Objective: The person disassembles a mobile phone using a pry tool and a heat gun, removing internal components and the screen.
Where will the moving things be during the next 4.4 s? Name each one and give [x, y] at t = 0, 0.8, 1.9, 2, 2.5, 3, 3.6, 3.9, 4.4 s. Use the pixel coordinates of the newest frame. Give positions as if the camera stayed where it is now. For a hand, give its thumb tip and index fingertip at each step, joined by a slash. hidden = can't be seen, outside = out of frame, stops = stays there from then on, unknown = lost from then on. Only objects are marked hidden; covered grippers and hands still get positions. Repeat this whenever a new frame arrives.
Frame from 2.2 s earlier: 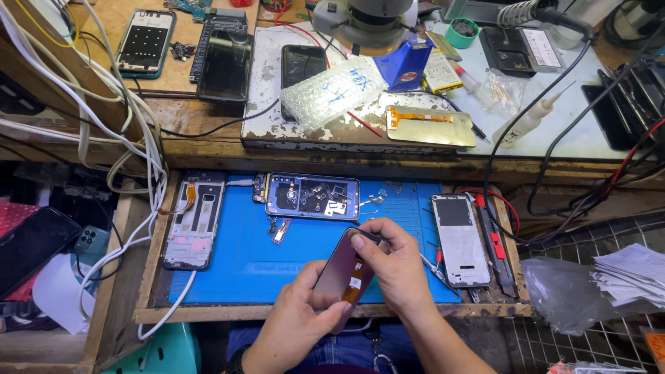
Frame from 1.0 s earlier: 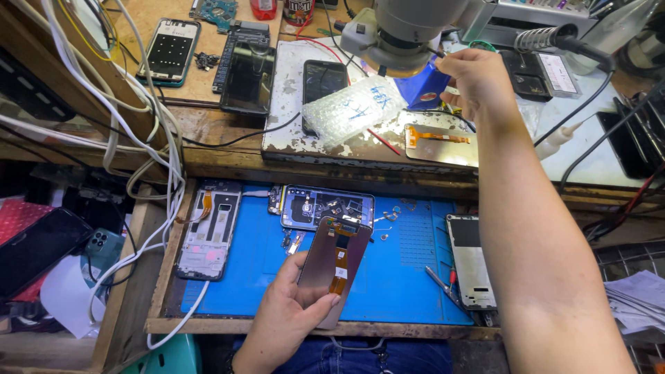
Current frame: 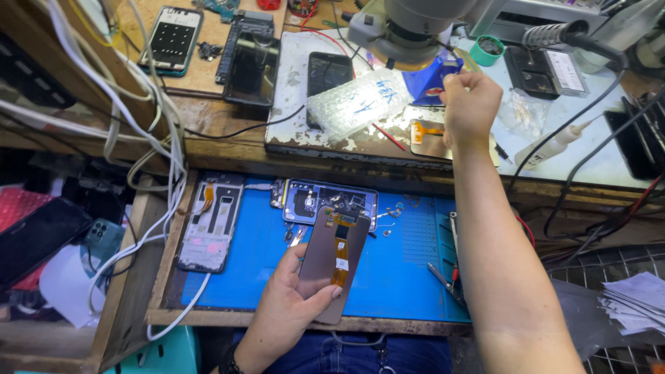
black phone screen with orange flex cable: [331, 264] [323, 255] [321, 256] [322, 258] [322, 267] [326, 269] [343, 258] [323, 268] [316, 277]
left hand: [334, 288]/[325, 249] [329, 279]/[313, 238] [329, 279]/[317, 240] [326, 274]/[317, 243] [329, 278]/[321, 247] [329, 277]/[324, 240] [346, 305]/[325, 249] [318, 293]/[324, 237] [286, 268]/[338, 247]
right hand: [450, 78]/[448, 87] [336, 269]/[336, 273] [337, 262]/[332, 245] [340, 265]/[330, 245] [345, 288]/[334, 243] [346, 279]/[336, 261] [348, 286]/[348, 269] [361, 284]/[364, 262] [375, 255]/[370, 231]

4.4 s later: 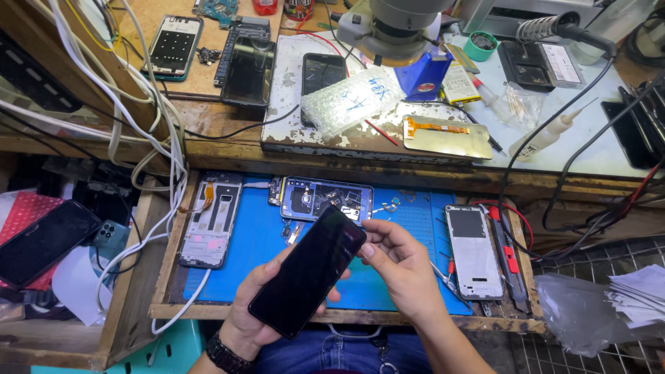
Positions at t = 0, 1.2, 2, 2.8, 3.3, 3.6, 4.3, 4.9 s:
black phone screen with orange flex cable: [308, 271] [379, 230] [402, 230] [377, 246] [400, 252] [480, 231] [442, 234] [421, 240]
bubble wrap sleeve with blue writing: [352, 101] [354, 104] [266, 151] [334, 290] [342, 240] [352, 264] stops
left hand: [275, 262]/[328, 241] [326, 126]/[314, 134] [207, 154]/[193, 135] [328, 233]/[323, 207] [352, 292]/[316, 229] [334, 297]/[333, 239] [328, 288]/[337, 234] [344, 292]/[342, 228]
right hand: [365, 248]/[361, 225] [379, 261]/[394, 225] [410, 253]/[415, 228] [385, 265]/[390, 239] [404, 270]/[419, 262] [465, 255]/[481, 239] [443, 257]/[453, 241] [417, 261]/[423, 241]

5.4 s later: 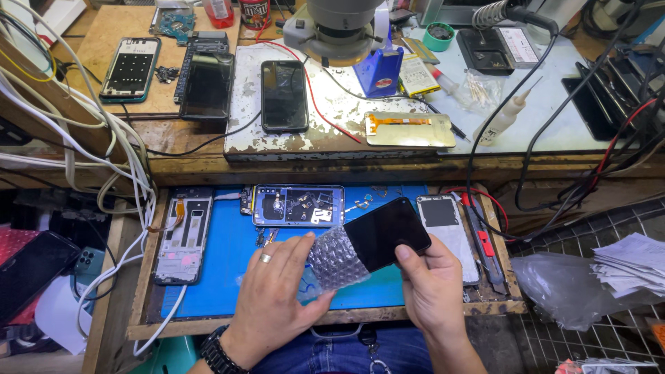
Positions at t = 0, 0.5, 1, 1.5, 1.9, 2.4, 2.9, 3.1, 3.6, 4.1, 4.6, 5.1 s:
black phone screen with orange flex cable: [372, 242] [359, 255] [333, 265] [334, 267] [251, 169] [239, 93] [232, 108] stops
bubble wrap sleeve with blue writing: [320, 266] [321, 265] [330, 265] [330, 267] [248, 162] [239, 91] [232, 108] stops
silver phone body with black patch: [449, 235] [449, 235] [449, 235] [449, 235] [449, 235] [449, 235] [470, 216] [465, 222] [350, 270] [326, 275] [315, 276] [300, 270]
left hand: [331, 293]/[310, 235] [333, 291]/[314, 232] [345, 289]/[323, 230] [320, 278]/[308, 239] [239, 185]/[241, 177] [230, 92]/[213, 85] [299, 208]/[293, 197] [315, 247]/[310, 233] [296, 282]/[290, 265] [323, 329]/[317, 282] stops
right hand: [403, 252]/[397, 232] [384, 260]/[392, 235] [379, 273]/[378, 249] [371, 263]/[374, 238] [389, 245]/[394, 220] [472, 280]/[474, 263] [436, 270]/[486, 241] [435, 270]/[477, 240] [356, 330]/[370, 274] [395, 286]/[398, 263] [479, 261]/[476, 248] [468, 241]/[470, 231]

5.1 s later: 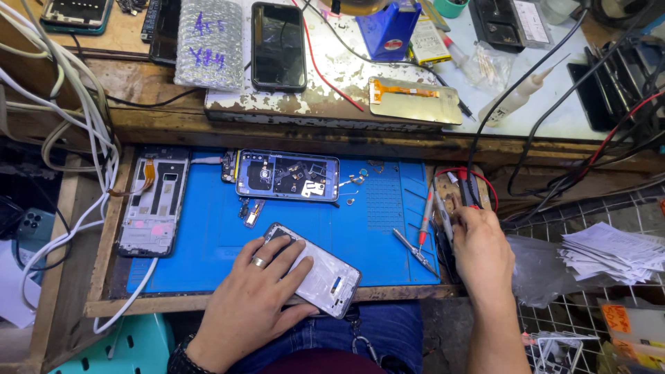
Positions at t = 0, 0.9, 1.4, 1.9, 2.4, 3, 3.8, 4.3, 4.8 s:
silver phone body with black patch: [312, 270] [309, 275] [305, 275] [305, 274] [303, 273] [303, 273] stops
thin metal pry tool: [454, 231] [379, 292] [377, 300] [369, 294] [367, 285] [364, 281] [361, 279] [356, 276] [356, 276]
right hand: [459, 223]/[462, 212] [378, 305]/[380, 287] [367, 294]/[369, 286] [365, 294]/[367, 286] [367, 287]/[368, 279] [366, 287]/[366, 279] [362, 287]/[363, 279] [359, 285]/[359, 277] [355, 283]/[355, 274]

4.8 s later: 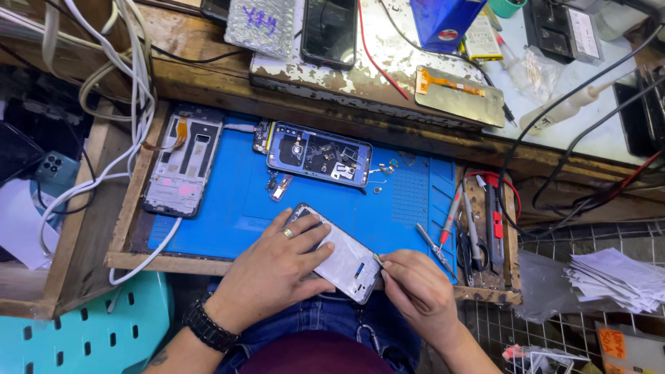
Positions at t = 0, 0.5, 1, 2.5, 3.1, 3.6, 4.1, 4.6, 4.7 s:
thin metal pry tool: [383, 266] [376, 260] [372, 255] [359, 250] [367, 255] [352, 245] [347, 241] [345, 240] [334, 230]
right hand: [381, 273]/[383, 264] [379, 271]/[379, 261] [374, 265]/[374, 255] [361, 262]/[361, 252] [372, 267]/[370, 257] [357, 257]/[356, 247] [350, 252]/[349, 242] [342, 245]/[340, 234] [340, 244]/[338, 233]

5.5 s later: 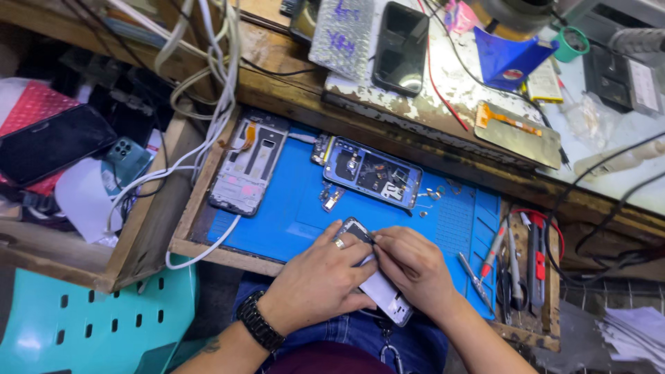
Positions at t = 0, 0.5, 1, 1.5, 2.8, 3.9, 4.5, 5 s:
silver phone body with black patch: [375, 273] [373, 274] [375, 276] [381, 276] [385, 294] [387, 309] stops
thin metal pry tool: [374, 241] [364, 230] [367, 231] [363, 227] [420, 289] [455, 319] [438, 314] [433, 303]
left hand: [370, 307]/[373, 268] [367, 309]/[368, 274] [369, 311]/[371, 271] [370, 311]/[374, 272] [378, 326]/[385, 282] [399, 331]/[400, 277] stops
right hand: [377, 251]/[376, 240] [369, 243]/[368, 235] [367, 239]/[367, 231] [370, 235]/[367, 228] [406, 289]/[405, 278] [436, 305]/[441, 296] [427, 307]/[437, 303] [427, 311]/[435, 304]

